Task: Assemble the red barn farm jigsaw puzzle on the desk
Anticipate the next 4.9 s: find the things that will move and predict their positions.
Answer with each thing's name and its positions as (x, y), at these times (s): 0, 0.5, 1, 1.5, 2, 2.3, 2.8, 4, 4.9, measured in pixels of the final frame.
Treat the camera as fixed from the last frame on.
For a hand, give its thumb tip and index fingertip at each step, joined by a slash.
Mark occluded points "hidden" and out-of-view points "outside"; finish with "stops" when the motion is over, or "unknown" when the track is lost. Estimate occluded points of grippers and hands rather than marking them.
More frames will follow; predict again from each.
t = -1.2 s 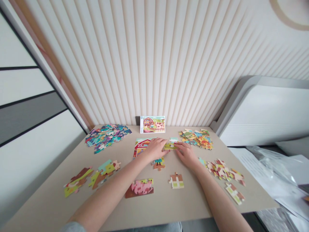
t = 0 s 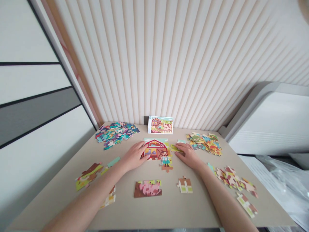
left hand: (148, 155)/(149, 146) (149, 155)/(149, 146) (148, 156)/(148, 145) (144, 155)/(144, 145) (179, 162)/(180, 152) (177, 162)/(178, 153) (179, 162)/(179, 151) (180, 161)/(180, 150) (177, 158)/(179, 149)
right hand: (177, 153)/(174, 146) (177, 153)/(174, 146) (178, 153)/(175, 146) (183, 152)/(180, 147) (183, 152)/(180, 147) (184, 152)/(180, 147) (184, 152)/(179, 148) (183, 153)/(178, 149) (182, 153)/(178, 147)

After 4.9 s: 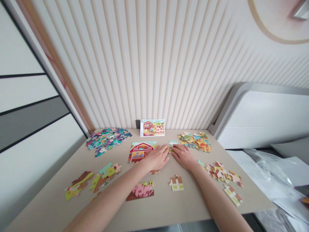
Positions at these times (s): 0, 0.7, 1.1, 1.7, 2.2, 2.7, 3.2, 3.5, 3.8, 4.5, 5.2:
pale blue sky puzzle piece: (200, 164) (200, 164) (200, 164) (200, 164) (189, 170) (189, 170) (165, 147) (159, 142) (159, 143) stops
left hand: (169, 158)/(170, 150) (103, 197)/(110, 184) (106, 197)/(109, 184) (106, 197)/(108, 184) (106, 197)/(109, 184) (106, 197)/(109, 184) (106, 196)/(109, 184) (106, 197)/(109, 184) (106, 197)/(110, 184) (106, 198)/(109, 184) (101, 198)/(107, 188)
right hand: (173, 153)/(170, 148) (183, 163)/(179, 159) (187, 181)/(182, 182) (193, 177)/(191, 170) (194, 177)/(192, 169) (190, 173)/(188, 163) (167, 150)/(166, 144) (159, 146)/(158, 142) (160, 146)/(158, 143) (165, 143)/(162, 142) (180, 150)/(179, 149)

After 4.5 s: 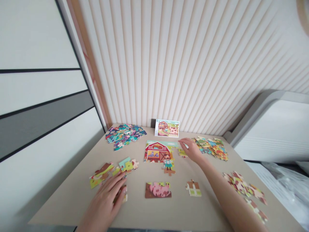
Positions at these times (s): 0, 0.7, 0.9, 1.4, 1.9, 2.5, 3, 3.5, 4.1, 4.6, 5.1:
green and pink puzzle piece: (131, 165) (131, 165) (131, 165) (131, 165) (131, 165) (131, 165) (131, 165) (134, 166) (139, 177) (138, 180) (138, 180)
left hand: (125, 191)/(127, 178) (122, 191)/(127, 182) (122, 191)/(127, 183) (101, 203)/(105, 200) (107, 197)/(113, 183) (121, 177)/(125, 163) (114, 173)/(121, 163) (134, 170)/(138, 162) (133, 178)/(139, 177) (111, 163)/(111, 159) (124, 170)/(124, 163)
right hand: (182, 145)/(178, 144) (197, 154)/(195, 153) (196, 154)/(194, 153) (197, 154)/(194, 154) (195, 156)/(193, 155) stops

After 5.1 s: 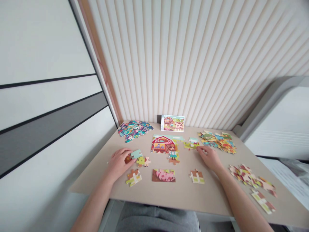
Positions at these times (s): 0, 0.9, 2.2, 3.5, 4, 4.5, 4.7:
pale blue sky puzzle piece: (136, 154) (143, 155) (145, 157) (171, 156) (185, 138) (182, 141) (184, 139)
left hand: (134, 158)/(134, 153) (139, 161)/(139, 151) (141, 163)/(141, 153) (172, 167)/(165, 160) (173, 144)/(174, 143) (174, 148)/(175, 146) (174, 148)/(175, 147)
right hand: (199, 149)/(197, 149) (199, 149)/(196, 149) (199, 149)/(196, 149) (172, 159)/(168, 151) (186, 141)/(184, 137) (182, 141)/(180, 139) (186, 137)/(183, 135)

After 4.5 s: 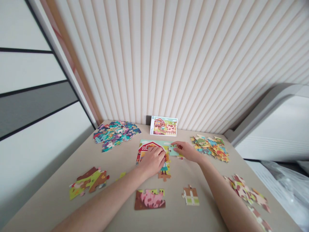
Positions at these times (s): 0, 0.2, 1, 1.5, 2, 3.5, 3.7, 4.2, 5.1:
pale blue sky puzzle piece: (174, 151) (177, 148) (188, 147) (185, 145) (178, 146) (177, 145) (177, 145) (177, 145) (174, 145)
left hand: (165, 158)/(166, 156) (165, 158)/(166, 157) (164, 158)/(166, 156) (164, 158)/(166, 157) (164, 158)/(166, 156) (164, 158)/(166, 156) (164, 158)/(166, 154) (163, 158)/(166, 153) (169, 156)/(173, 150)
right hand: (175, 149)/(171, 146) (179, 144)/(175, 141) (192, 144)/(187, 141) (182, 140)/(177, 139) (178, 142)/(172, 140) (182, 149)/(177, 147) (182, 149)/(177, 148) stops

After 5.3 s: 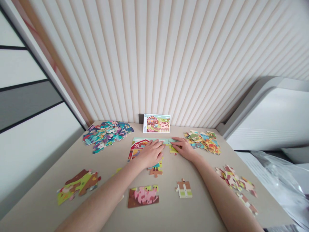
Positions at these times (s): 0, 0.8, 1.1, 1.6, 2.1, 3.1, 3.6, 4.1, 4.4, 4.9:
left hand: (163, 153)/(167, 146) (163, 153)/(167, 147) (164, 153)/(167, 147) (176, 154)/(177, 145) stops
right hand: (173, 146)/(170, 144) (176, 147)/(173, 146) (177, 147)/(173, 146) (177, 146)/(175, 141) (178, 146)/(175, 142) (178, 147)/(174, 146) (179, 144)/(174, 142) stops

